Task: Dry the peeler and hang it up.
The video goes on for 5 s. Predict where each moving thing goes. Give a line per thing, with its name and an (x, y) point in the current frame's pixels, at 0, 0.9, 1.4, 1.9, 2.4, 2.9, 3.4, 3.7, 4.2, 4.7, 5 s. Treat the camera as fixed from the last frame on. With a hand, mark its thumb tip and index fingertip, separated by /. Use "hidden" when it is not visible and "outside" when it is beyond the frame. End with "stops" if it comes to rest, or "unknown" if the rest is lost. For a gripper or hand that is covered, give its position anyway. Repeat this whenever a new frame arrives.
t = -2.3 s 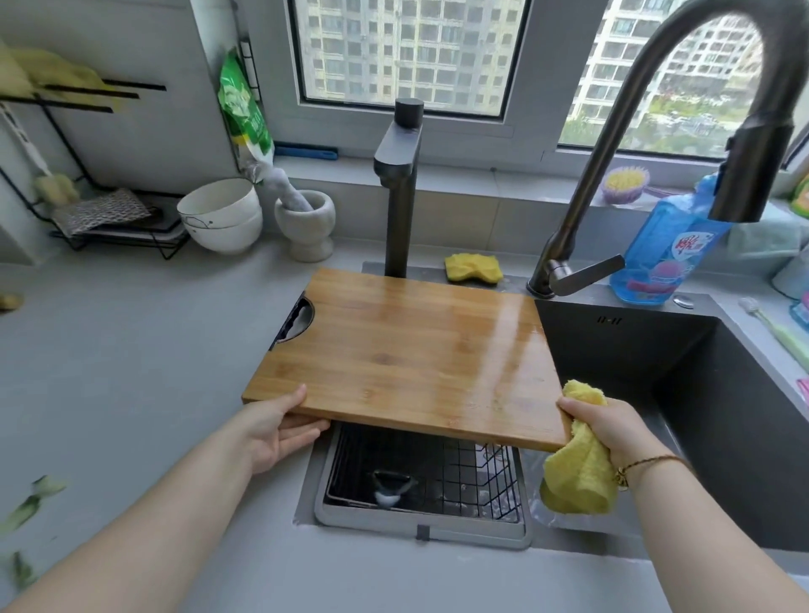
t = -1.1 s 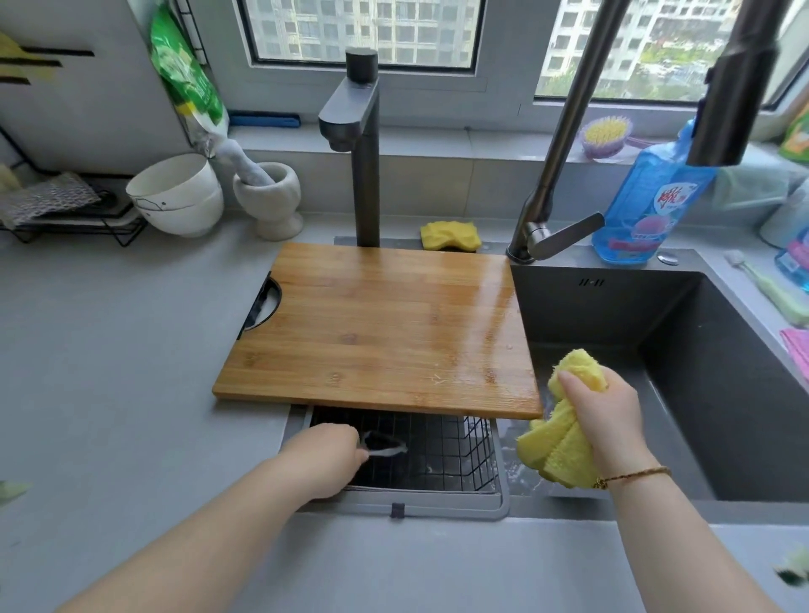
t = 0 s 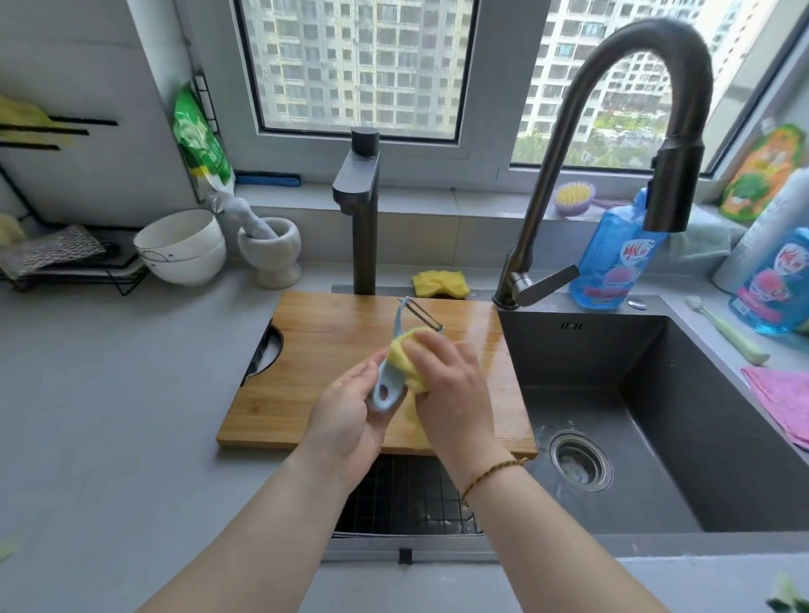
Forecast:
yellow cloth: (407, 360) (443, 427) (408, 410) (388, 378) (413, 375) (399, 391) (240, 378) (187, 371) (174, 271) (198, 280) (199, 285)
light blue peeler: (396, 360) (373, 367) (374, 371) (368, 395) (349, 369) (340, 379) (183, 379) (97, 287) (103, 192) (69, 171) (37, 169)
left hand: (377, 358)/(405, 345) (383, 382)/(387, 372) (372, 379)/(398, 366) (373, 384)/(398, 375) (338, 377)/(363, 366) (327, 388)/(353, 377) (183, 375)/(203, 361) (97, 287)/(76, 272) (110, 187)/(93, 186) (75, 162)/(63, 172) (39, 156)/(34, 169)
right hand: (422, 392)/(400, 355) (433, 379)/(438, 366) (425, 403)/(394, 366) (408, 405)/(382, 361) (424, 369)/(397, 342) (410, 396)/(381, 361) (188, 376)/(171, 340) (97, 330)/(125, 323) (117, 221)/(133, 225) (157, 235)/(173, 244) (165, 246)/(166, 247)

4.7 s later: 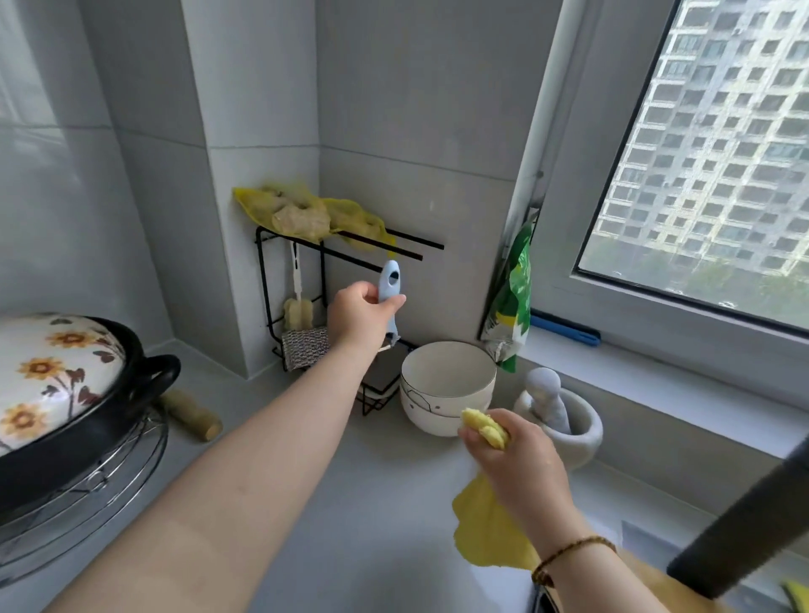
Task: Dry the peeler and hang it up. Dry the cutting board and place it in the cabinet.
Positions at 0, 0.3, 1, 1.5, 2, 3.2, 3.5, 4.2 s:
bamboo cutting board: (664, 591) (664, 591) (664, 591) (664, 591) outside outside outside outside
yellow cloth: (490, 506) (494, 520) (509, 542) outside outside outside outside outside
light blue peeler: (389, 297) (361, 286) (333, 283) (335, 298) stops
left hand: (401, 293)/(387, 301) (372, 279)/(360, 286) (342, 287)/(308, 270) outside outside outside outside outside
right hand: (459, 416)/(469, 427) (460, 428)/(467, 440) (473, 452)/(483, 452) outside outside outside outside outside

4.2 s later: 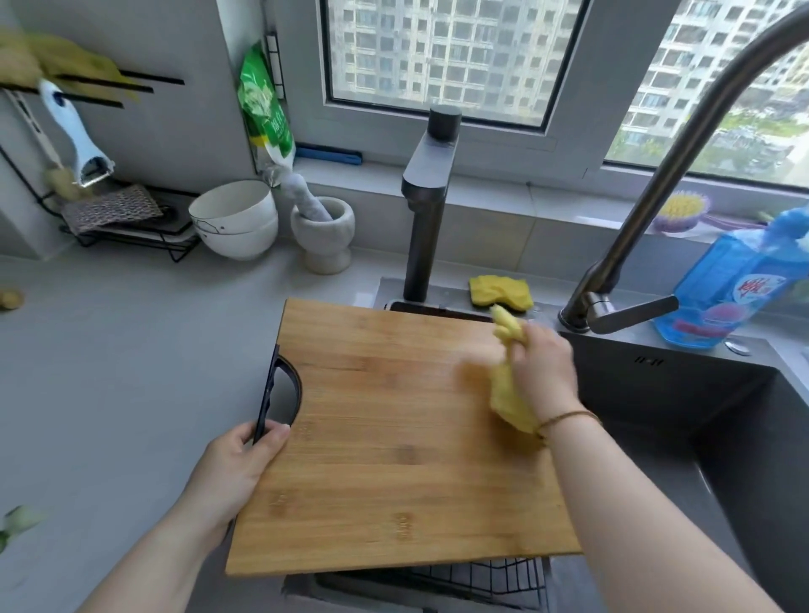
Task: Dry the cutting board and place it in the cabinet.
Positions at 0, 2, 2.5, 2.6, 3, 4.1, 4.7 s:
bamboo cutting board: (411, 430) hidden hidden hidden (455, 414) (441, 400) (447, 417)
yellow cloth: (509, 377) hidden hidden hidden (722, 513) (454, 478) (444, 424)

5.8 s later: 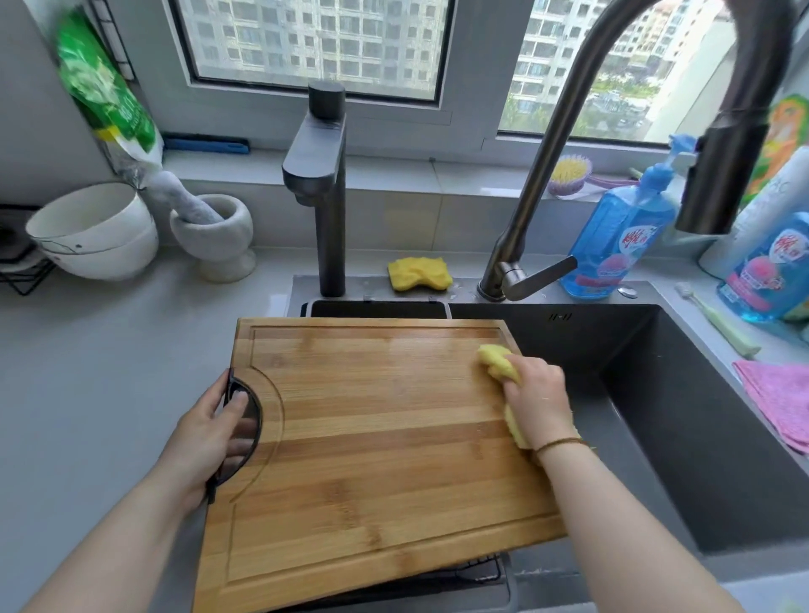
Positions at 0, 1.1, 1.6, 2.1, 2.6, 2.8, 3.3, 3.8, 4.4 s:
bamboo cutting board: (379, 449) (401, 454) (372, 414) (375, 383) (370, 385) (382, 390) (359, 397) (358, 415) (366, 424)
yellow cloth: (506, 379) (543, 379) (576, 346) (692, 389) (544, 210) (178, 330) (580, 294) (549, 414) (517, 426)
left hand: (250, 387)/(252, 358) (255, 400)/(262, 385) (154, 344)/(211, 348) (9, 290)/(123, 289) (54, 321)/(83, 391) (58, 325)/(75, 403) (43, 330)/(86, 399) (150, 327)/(165, 362) (213, 359)/(198, 376)
right hand: (506, 371)/(501, 349) (528, 345)/(529, 347) (524, 311)/(533, 304) (631, 310)/(627, 286) (520, 200)/(550, 130) (143, 279)/(108, 168) (586, 240)/(603, 195) (550, 363)/(548, 357) (513, 381)/(517, 381)

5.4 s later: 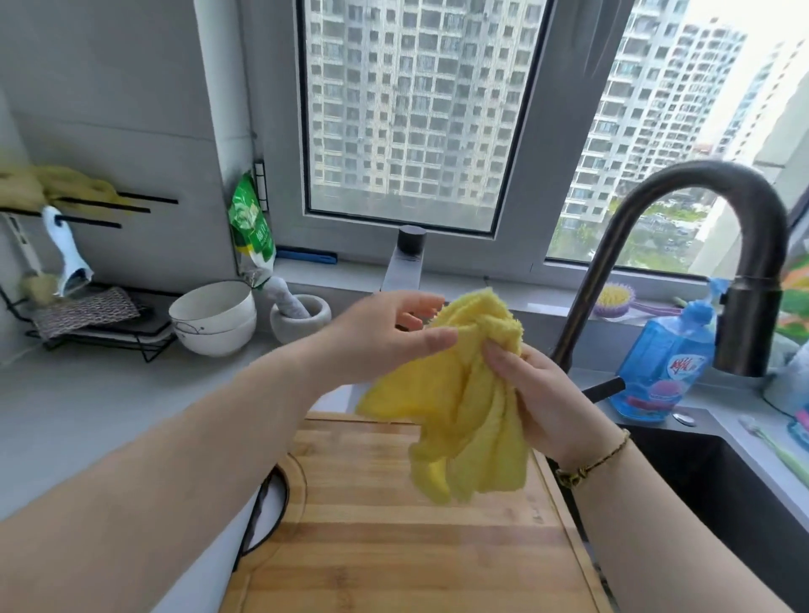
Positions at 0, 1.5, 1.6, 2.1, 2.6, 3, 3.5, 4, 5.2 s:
yellow cloth: (455, 392) (408, 277) (409, 282) (403, 287) stops
left hand: (470, 334)/(462, 305) (374, 233)/(379, 239) (373, 251)/(379, 260) (353, 277)/(356, 275) outside unknown
right hand: (499, 356)/(447, 343) (457, 247)/(444, 257) (453, 264)/(444, 270) (450, 308)/(442, 317) (302, 508)/(291, 532) outside unknown

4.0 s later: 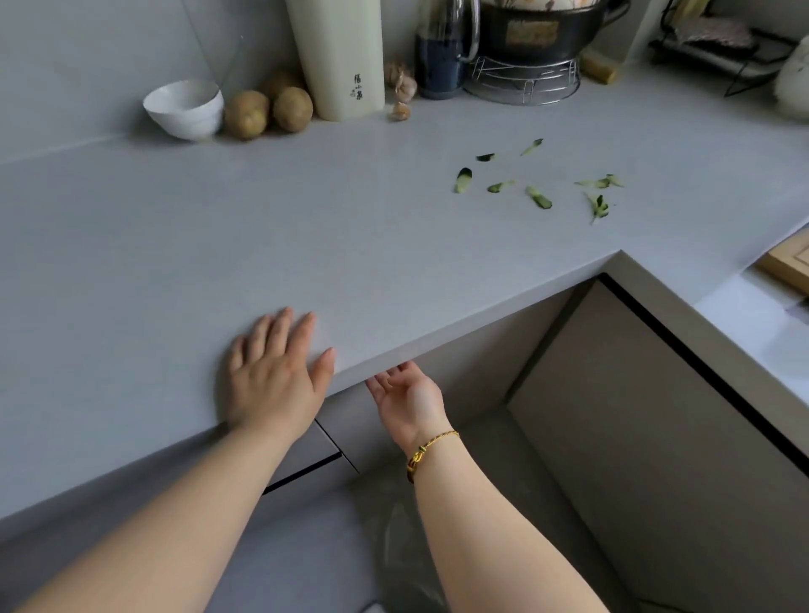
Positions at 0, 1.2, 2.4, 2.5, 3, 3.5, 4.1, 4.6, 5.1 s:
bamboo cutting board: (789, 262) (789, 262) outside outside outside outside (750, 335) (436, 415) (462, 500)
gray cabinet door: (442, 386) (582, 447) (623, 462) stops
left hand: (331, 350)/(304, 313) (350, 382)/(336, 345) outside outside outside outside outside outside outside
right hand: (387, 393)/(377, 348) (718, 539)/(706, 515) outside outside outside outside outside (749, 436)/outside outside

